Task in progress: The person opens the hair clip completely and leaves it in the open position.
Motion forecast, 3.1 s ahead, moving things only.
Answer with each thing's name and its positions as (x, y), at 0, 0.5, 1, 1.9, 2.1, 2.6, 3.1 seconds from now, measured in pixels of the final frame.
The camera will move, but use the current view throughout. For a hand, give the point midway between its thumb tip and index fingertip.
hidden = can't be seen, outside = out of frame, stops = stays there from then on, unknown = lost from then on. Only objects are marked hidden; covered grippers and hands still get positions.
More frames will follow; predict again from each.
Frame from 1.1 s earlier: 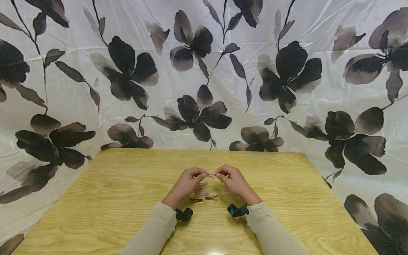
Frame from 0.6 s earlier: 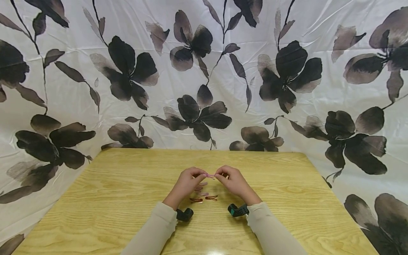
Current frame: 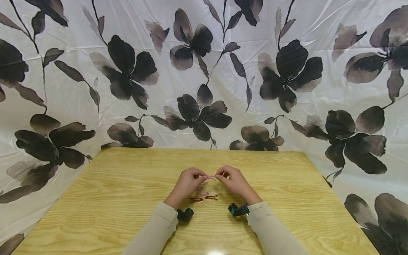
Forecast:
pink hair clip: (212, 177) (212, 180) (212, 182) (211, 185) (212, 185) stops
left hand: (202, 177) (202, 179) (202, 181) (201, 183) (201, 184) stops
right hand: (210, 176) (210, 178) (210, 180) (209, 183) stops

